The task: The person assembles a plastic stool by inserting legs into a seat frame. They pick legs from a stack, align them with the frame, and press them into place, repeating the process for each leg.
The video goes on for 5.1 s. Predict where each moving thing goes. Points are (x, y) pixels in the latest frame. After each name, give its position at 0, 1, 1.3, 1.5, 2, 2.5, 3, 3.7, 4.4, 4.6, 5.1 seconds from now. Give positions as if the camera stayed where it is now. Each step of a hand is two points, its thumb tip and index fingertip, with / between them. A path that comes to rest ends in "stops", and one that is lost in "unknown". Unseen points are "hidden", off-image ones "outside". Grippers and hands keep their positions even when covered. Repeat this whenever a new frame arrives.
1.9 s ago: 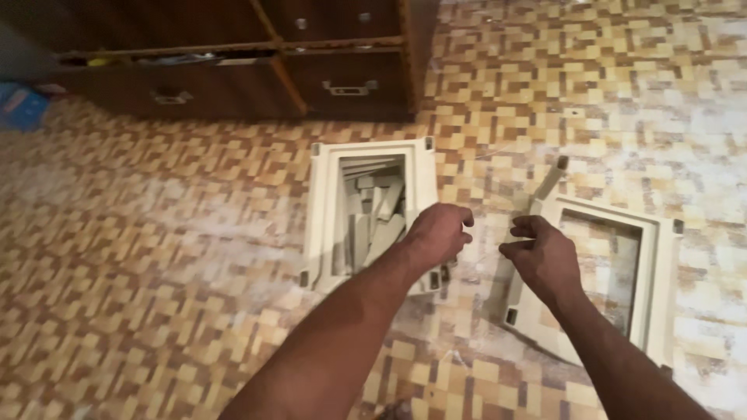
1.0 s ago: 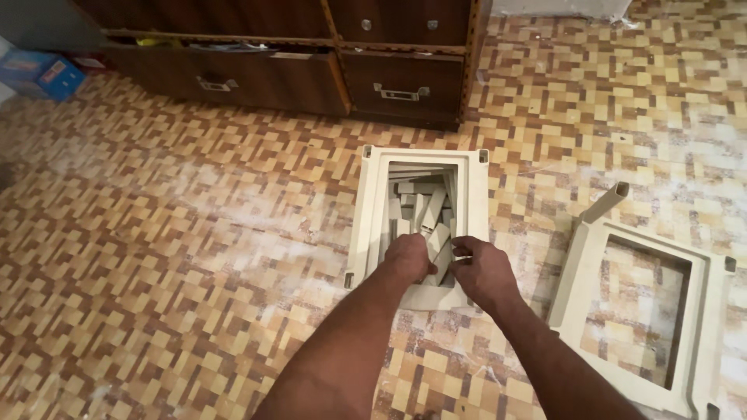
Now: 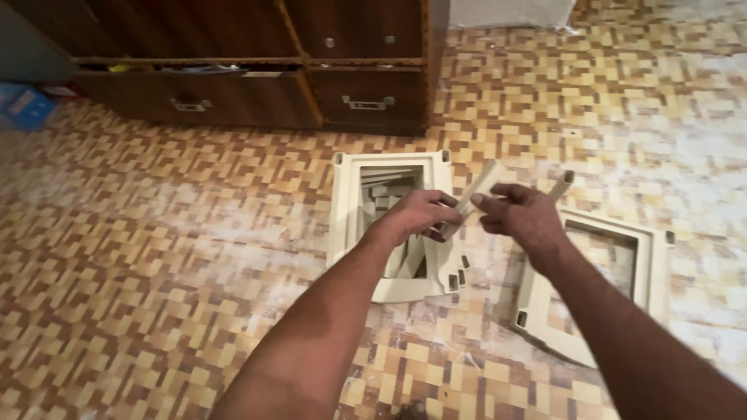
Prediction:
cream plastic leg: (469, 199) (688, 234) (710, 243) (717, 242) (726, 226) (730, 217) (716, 215) (704, 216) (703, 214) (697, 217) (688, 224)
left hand: (460, 216)/(460, 210) (623, 259)/(618, 227) (630, 265)/(623, 228) (632, 273)/(634, 232) (615, 265)/(629, 225) (613, 231)/(625, 212) (614, 232)/(620, 216) (604, 234)/(618, 218) (594, 244)/(620, 224) (586, 252)/(608, 228) (550, 248)/(559, 235)
right hand: (478, 199)/(492, 193) (693, 234)/(685, 238) (709, 242)/(703, 245) (716, 240)/(713, 244) (721, 226)/(718, 237) (723, 218)/(726, 227) (705, 220)/(713, 226) (689, 218)/(704, 232) (679, 222)/(699, 231) (675, 230)/(701, 233) (628, 251)/(649, 249)

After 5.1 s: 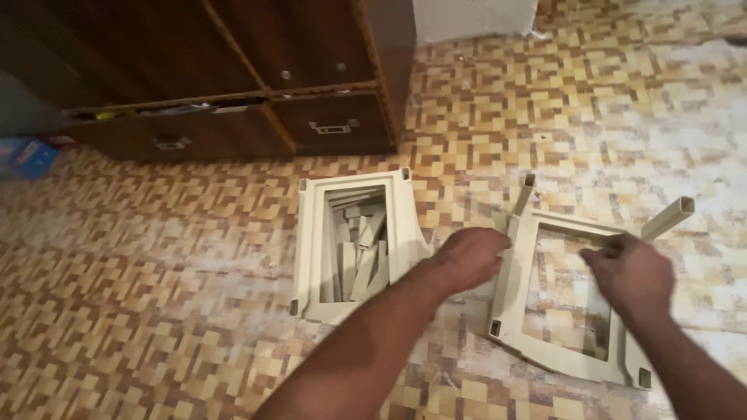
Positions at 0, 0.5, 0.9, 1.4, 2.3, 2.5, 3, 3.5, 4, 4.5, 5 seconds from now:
cream plastic leg: (371, 230) (371, 230) (368, 227) (364, 225) (349, 212) (344, 193) (474, 192) (604, 241) (615, 271) (549, 304) (521, 310)
left hand: (498, 260)/(507, 246) (374, 231)/(372, 225) (364, 237)/(359, 232) (370, 239)/(355, 228) (342, 221)/(329, 217) (329, 209)/(317, 199) (436, 224)/(427, 198) (520, 247)/(520, 239) (535, 260)/(538, 258) (503, 329)/(500, 305) (493, 327)/(494, 303)
right hand: (582, 256)/(606, 252) (410, 251)/(422, 228) (360, 262)/(370, 238) (371, 251)/(380, 230) (387, 242)/(396, 225) (388, 242)/(396, 225) (474, 217)/(478, 219) (604, 245)/(598, 249) (622, 279)/(608, 278) (537, 303)/(538, 305) (508, 306)/(518, 310)

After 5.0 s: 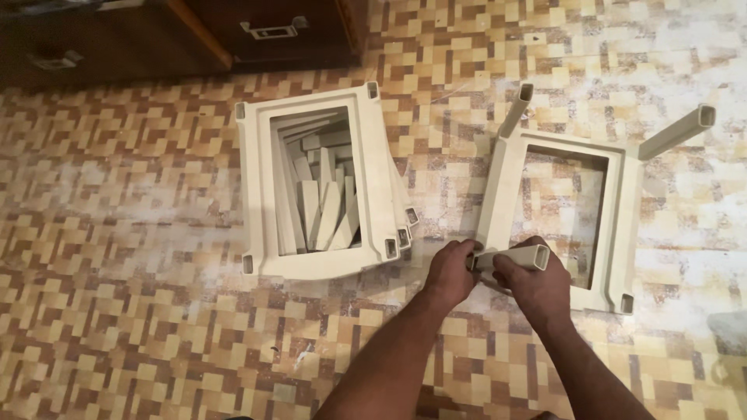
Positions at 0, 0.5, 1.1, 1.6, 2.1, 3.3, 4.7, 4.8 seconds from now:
cream plastic leg: (511, 259) (503, 259) (496, 258) (491, 259) (488, 260) hidden (483, 270) (483, 270)
cream plastic leg: (329, 216) (329, 216) (329, 216) (329, 216) (329, 216) (327, 225) (346, 118) (388, 110)
left hand: (477, 273)/(478, 247) (473, 273)/(480, 253) (476, 247)/(486, 255) (473, 248)/(484, 253) (466, 279)/(475, 248) (320, 214)/(314, 206) (317, 125)/(334, 132) (366, 120)/(372, 112)
right hand: (498, 257)/(509, 260) (486, 262)/(503, 260) (473, 255)/(494, 262) (469, 253)/(490, 259) (483, 276)/(513, 245) (357, 222)/(350, 195) (344, 169)/(356, 157) (359, 126)/(371, 133)

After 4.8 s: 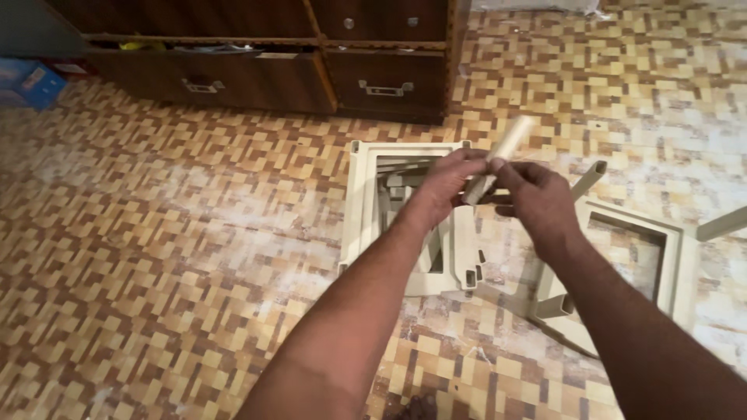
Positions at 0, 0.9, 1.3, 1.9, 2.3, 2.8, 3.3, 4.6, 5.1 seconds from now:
cream plastic leg: (497, 160) (694, 216) (743, 239) outside outside outside outside (726, 374) (716, 373)
left hand: (488, 164)/(488, 159) (638, 229)/(634, 218) (670, 240)/(673, 234) (706, 260)/(702, 257) (710, 269)/(703, 265) (704, 317)/(694, 296) (622, 357)/(643, 349) (595, 365)/(608, 343) (582, 373)/(604, 345)
right hand: (500, 165)/(497, 173) (703, 210)/(693, 217) outside/(744, 244) outside outside outside outside (719, 372)/(731, 376) (709, 371)/(719, 378)

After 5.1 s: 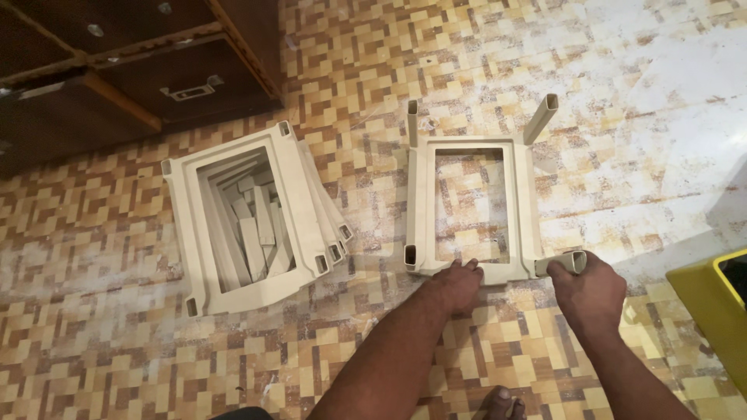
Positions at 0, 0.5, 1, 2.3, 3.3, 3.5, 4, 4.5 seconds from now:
cream plastic leg: (560, 264) (563, 265) (555, 265) (525, 271) stops
left hand: (463, 307)/(478, 272) (468, 308)/(482, 270) (459, 278)/(477, 255) (372, 243)/(382, 231) (194, 222)/(182, 205) (195, 233)/(184, 220) (205, 253)/(166, 239) (215, 267)/(175, 256)
right hand: (552, 265)/(566, 266) (553, 264)/(568, 272) (535, 271)/(575, 259) (498, 230)/(496, 193) (235, 217)/(260, 171) (257, 224)/(281, 182) (262, 236)/(280, 196) (277, 241)/(301, 189)

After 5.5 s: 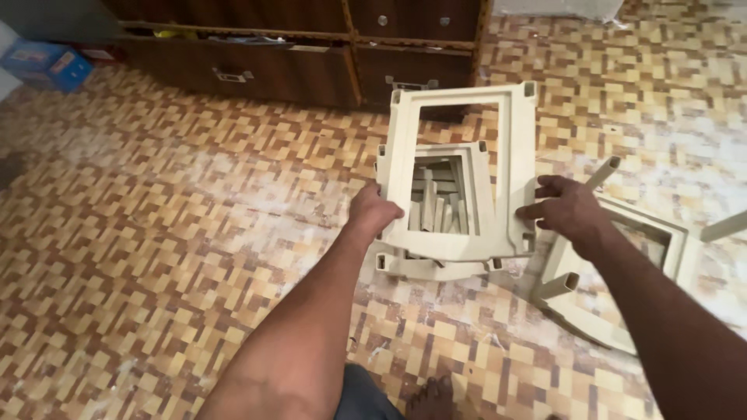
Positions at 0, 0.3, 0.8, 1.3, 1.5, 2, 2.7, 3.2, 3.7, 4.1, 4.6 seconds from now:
cream rectangular plastic frame: (458, 171) (514, 164) (675, 196) outside outside outside (714, 260) (713, 264) (699, 260) (689, 256) (689, 268)
left hand: (400, 212)/(385, 193) (440, 202)/(428, 179) (560, 228)/(546, 199) (633, 270)/(609, 222) (647, 280)/(619, 232) (648, 263)/(607, 225) (649, 235)/(603, 210) (644, 218)/(615, 201) (631, 222)/(610, 210) (626, 222)/(606, 212) (622, 228)/(599, 215)
right hand: (523, 214)/(541, 183) (596, 219)/(607, 188) outside outside outside outside outside outside outside outside (717, 268)/outside

